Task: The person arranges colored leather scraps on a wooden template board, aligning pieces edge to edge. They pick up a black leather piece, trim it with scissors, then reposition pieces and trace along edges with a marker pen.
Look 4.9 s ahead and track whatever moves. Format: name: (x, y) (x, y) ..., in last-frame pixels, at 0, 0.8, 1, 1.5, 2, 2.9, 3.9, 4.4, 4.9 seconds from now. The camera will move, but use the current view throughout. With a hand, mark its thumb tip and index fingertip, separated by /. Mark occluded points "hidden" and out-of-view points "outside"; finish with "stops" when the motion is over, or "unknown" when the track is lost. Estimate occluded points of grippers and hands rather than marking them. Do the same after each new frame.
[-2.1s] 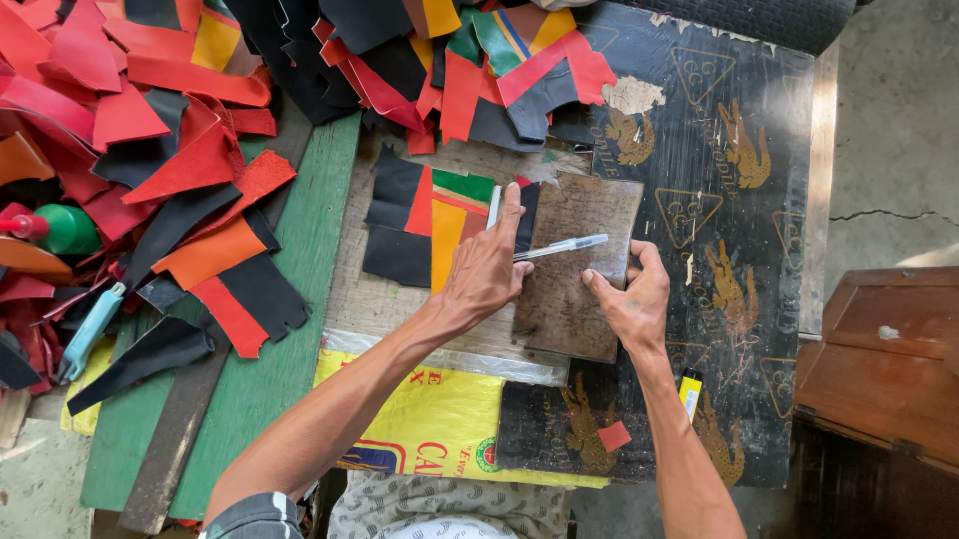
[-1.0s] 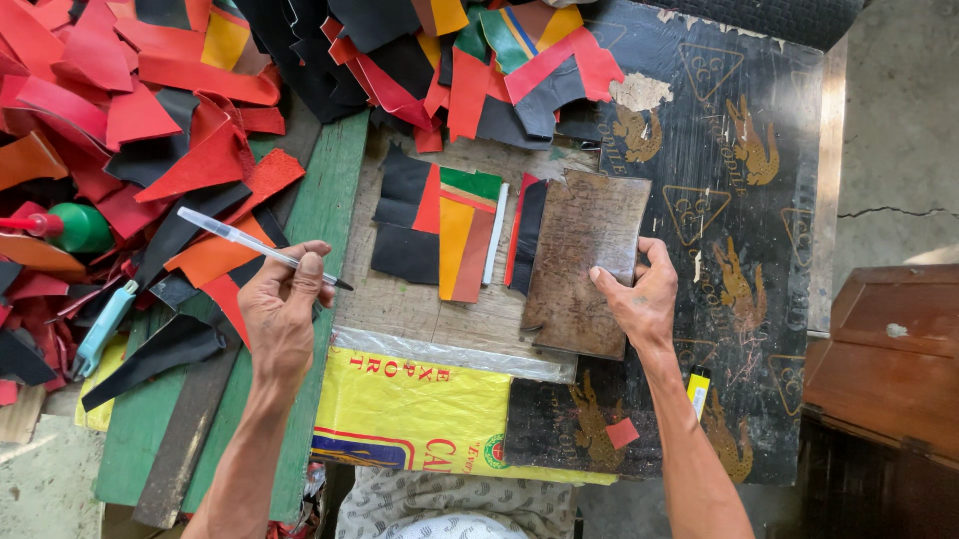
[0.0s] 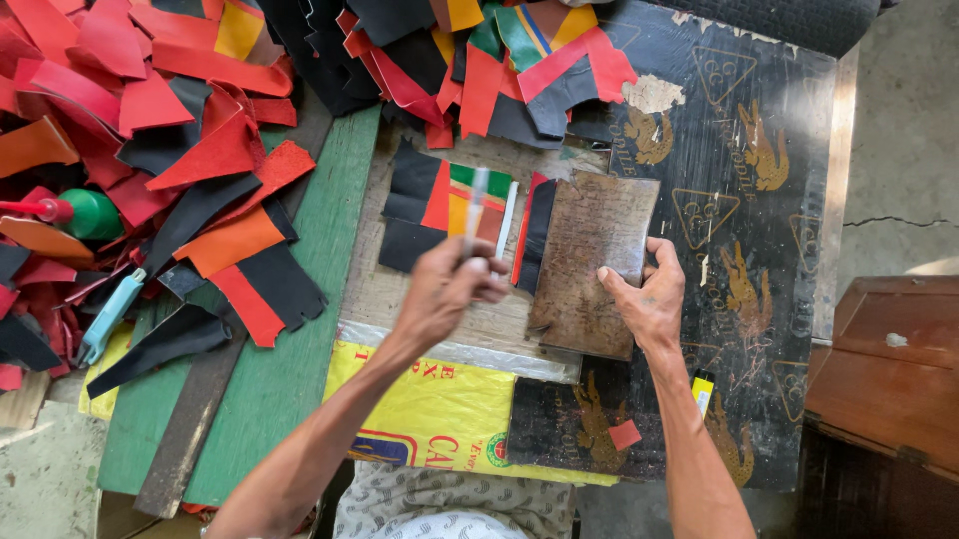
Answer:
clear ballpoint pen: (472, 222) (522, 203) (522, 201) (488, 154) (522, 206) (543, 249) (530, 320) (527, 334) (386, 359)
brown rectangular template board: (593, 265) (596, 262) (595, 264) (591, 262) (589, 262) (588, 263) (589, 261) (590, 261) (625, 348)
left hand: (479, 260)/(494, 253) (524, 237)/(531, 234) (524, 238)/(531, 236) (505, 193)/(509, 202) (539, 206)/(543, 192) (533, 243)/(549, 206) (535, 309)/(536, 276) (530, 325)/(536, 294) (409, 357)/(378, 380)
right hand: (603, 270)/(629, 247) (605, 268)/(631, 242) (605, 267)/(630, 242) (602, 266)/(628, 242) (600, 265)/(625, 241) (598, 266)/(624, 242) (599, 264)/(624, 242) (600, 263)/(625, 239) (639, 361)/(667, 329)

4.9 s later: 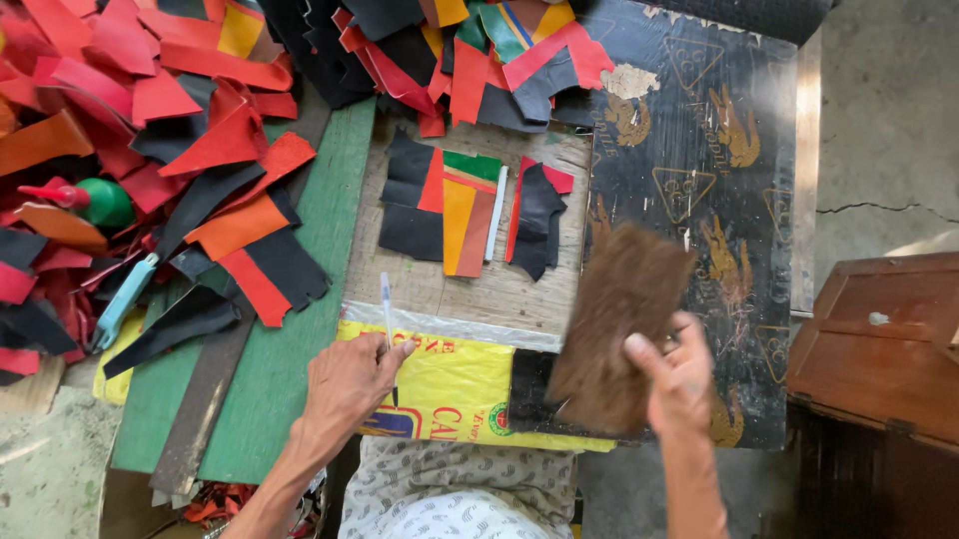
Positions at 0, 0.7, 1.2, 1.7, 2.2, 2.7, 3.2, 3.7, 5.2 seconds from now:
brown rectangular template board: (619, 329) (531, 339) (520, 350) (496, 353) (494, 369) stops
black-handled scissors: hidden outside outside (28, 401) (614, 358) (593, 365) (593, 367) (547, 407) (605, 347)
thin white strip: (496, 214) (496, 214) (496, 214) (496, 214) (496, 214) (488, 216) (423, 238) (323, 271) (323, 271)
black leather piece: (538, 222) (538, 222) (538, 222) (538, 222) (538, 222) (538, 222) (538, 222) (538, 222) (552, 273)
left hand: (410, 347)/(380, 371) (308, 340)/(305, 340) outside (175, 387)/(158, 358) (501, 257)/(511, 239) (487, 207)/(497, 162) (447, 179)/(450, 158) (475, 218)/(474, 211) (543, 294)/(548, 241)
right hand: (632, 340)/(658, 309) (546, 355)/(573, 307) (554, 360)/(575, 320) (487, 406)/(477, 393) (576, 382)/(571, 371) (557, 397)/(553, 389) (556, 400)/(554, 393) (534, 450)/(526, 448) (560, 370)/(563, 370)

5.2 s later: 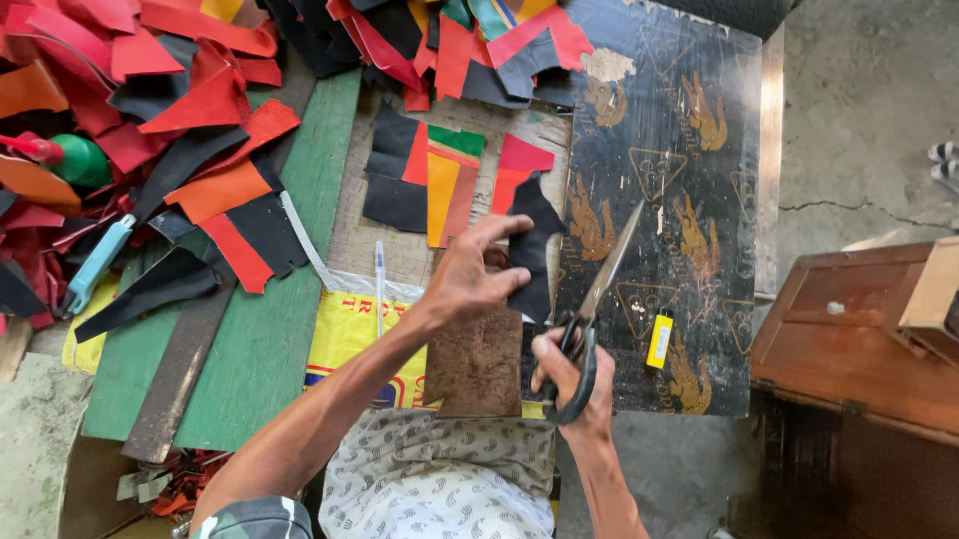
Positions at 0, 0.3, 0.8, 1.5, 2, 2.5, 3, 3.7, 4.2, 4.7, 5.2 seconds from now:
black-handled scissors: (584, 319) (563, 384) (548, 389) stops
black leather piece: (533, 247) (517, 190) (544, 227) (539, 238) (539, 238) (538, 239) (538, 240) (539, 243) (544, 268) stops
left hand: (525, 272)/(530, 220) (514, 230)/(514, 160) (538, 275)/(546, 193) (533, 289)/(540, 210) (533, 289)/(541, 211) (533, 285)/(539, 213) (532, 286)/(538, 214) (537, 278)/(540, 218) (540, 295)/(547, 237) stops
right hand: (540, 348)/(544, 349) (522, 421)/(533, 421) (514, 422)/(525, 416) (511, 410)/(524, 421) (517, 410)/(526, 423) (527, 425)/(529, 425) (528, 421)/(530, 429) (521, 417)/(528, 435) (521, 414)/(525, 428) (530, 424)/(529, 432) (531, 422)/(529, 435)

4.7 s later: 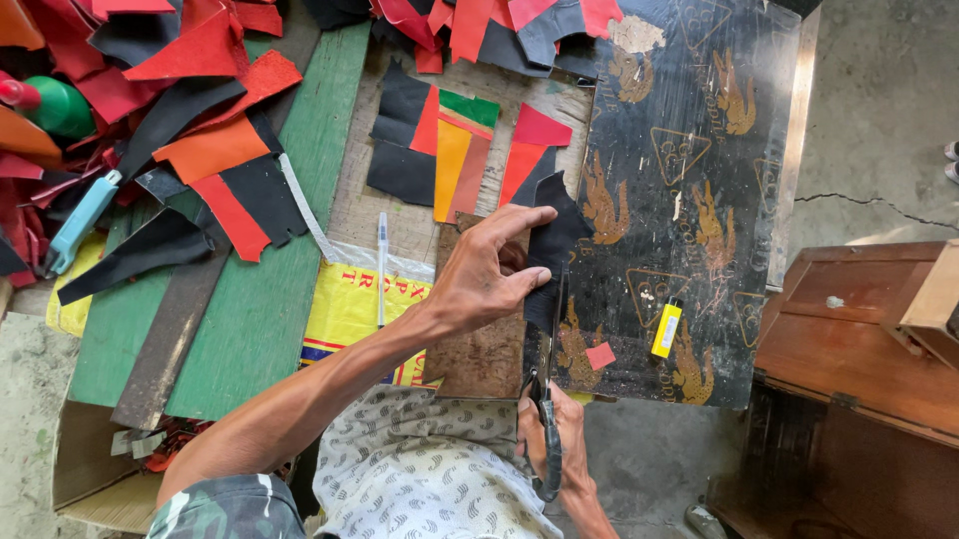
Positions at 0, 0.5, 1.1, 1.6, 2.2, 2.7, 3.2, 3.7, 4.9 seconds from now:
black-handled scissors: (542, 374) (543, 374) (538, 375) (543, 385) (542, 385) (542, 386) (543, 386) (543, 388) (548, 401)
black leather piece: (553, 250) (553, 251) (550, 255) (557, 289) (556, 287) (555, 287) (555, 287) (552, 303) (550, 318)
left hand: (545, 278)/(552, 212) (546, 278)/(553, 212) (543, 272)/(553, 221) (552, 295)/(564, 231) (549, 294)/(559, 226) (547, 293)/(557, 226) (546, 293)/(556, 228) (544, 306)/(558, 252) (550, 317)/(560, 255)

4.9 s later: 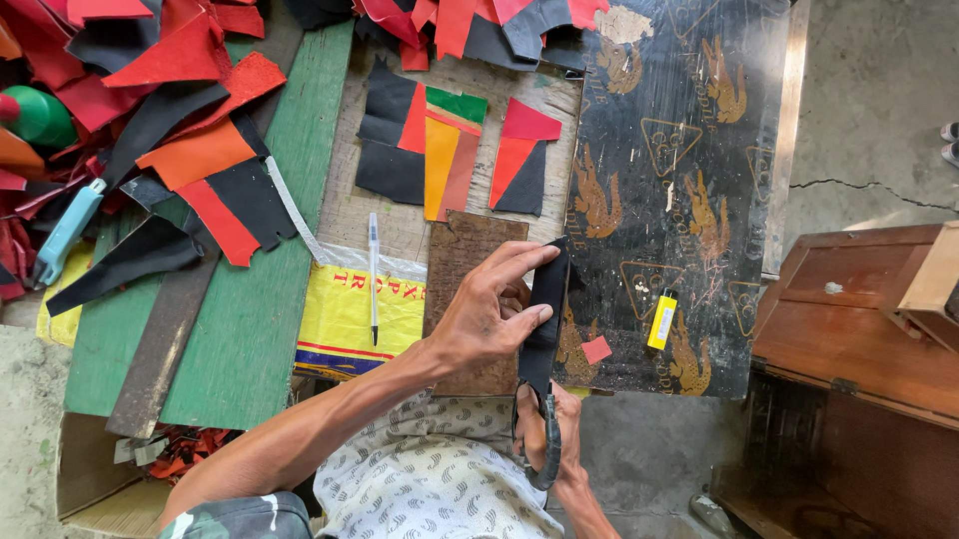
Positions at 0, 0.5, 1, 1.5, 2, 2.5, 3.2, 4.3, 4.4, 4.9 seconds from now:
black-handled scissors: (547, 397) (554, 400) (620, 303) (610, 295) (598, 279) (593, 302) stops
black leather piece: (545, 314) (551, 332) (540, 282) (507, 257) (501, 244) (498, 224) (492, 159) (490, 161) (486, 164) (490, 150)
pink, red and black leather patch: (520, 156) (520, 156) (520, 156) (520, 156) (520, 156) (520, 156) (520, 156) (537, 164) (537, 162) (525, 157)
left hand: (545, 313)/(553, 250) (548, 327)/(563, 265) (535, 285)/(543, 218) (504, 269)/(501, 203) (502, 253)/(497, 187) (501, 210)/(497, 179) (482, 169)/(501, 124) (476, 206)/(495, 127) (474, 209)/(496, 127) (485, 198)/(485, 167)
right hand: (521, 387)/(523, 408) (525, 392)/(523, 405) (586, 313)/(624, 319) (584, 330)/(614, 319) (582, 302)/(585, 287) (489, 282)/(481, 304) (509, 230)/(513, 196) (551, 188)/(565, 160) (550, 190)/(564, 160) (539, 189)/(553, 157)

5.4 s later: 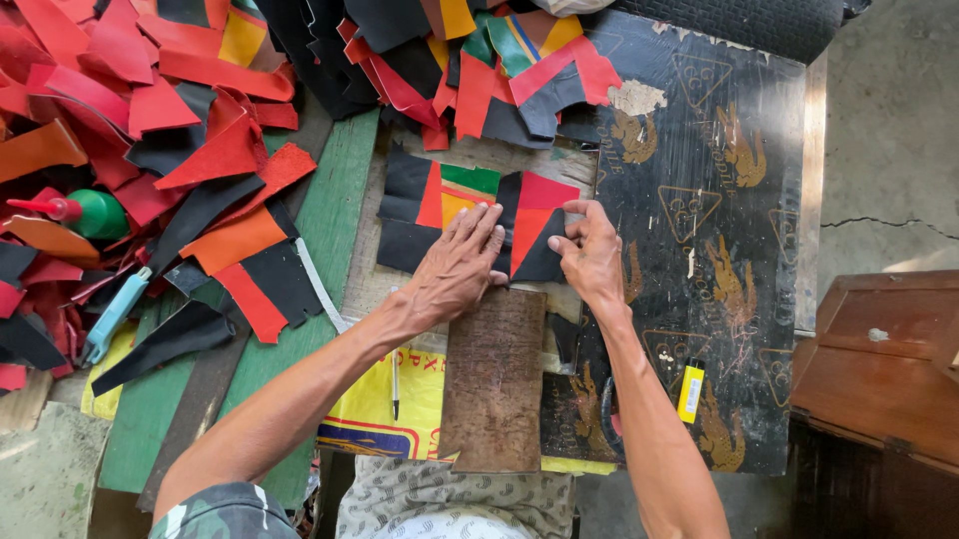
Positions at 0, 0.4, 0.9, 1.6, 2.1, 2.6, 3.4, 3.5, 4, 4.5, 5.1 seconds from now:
brown rectangular template board: (493, 379) (493, 379) (497, 377) (516, 319) (464, 221) (476, 227) (480, 230) (480, 229) (483, 229) stops
black leather piece: (506, 217) (512, 179) stops
pink, red and black leather patch: (541, 225) (542, 197) stops
left hand: (504, 277)/(496, 226) (483, 269)/(475, 224) (488, 350)/(497, 289) (459, 279)/(463, 238) (413, 204)/(401, 179) (424, 212)/(404, 191) (419, 215)/(382, 214) (418, 218)/(382, 206) (396, 226)/(383, 219) (403, 214)/(410, 178) (435, 193)/(416, 162)
right hand: (552, 240)/(567, 209) (568, 271)/(578, 244) (529, 451)/(567, 413) (633, 340)/(628, 322) (566, 234)/(567, 211) (559, 251)/(558, 225) (546, 283)/(549, 229) (543, 290)/(547, 229) (546, 292)/(550, 230) (555, 292)/(558, 234) (545, 278)/(555, 230)

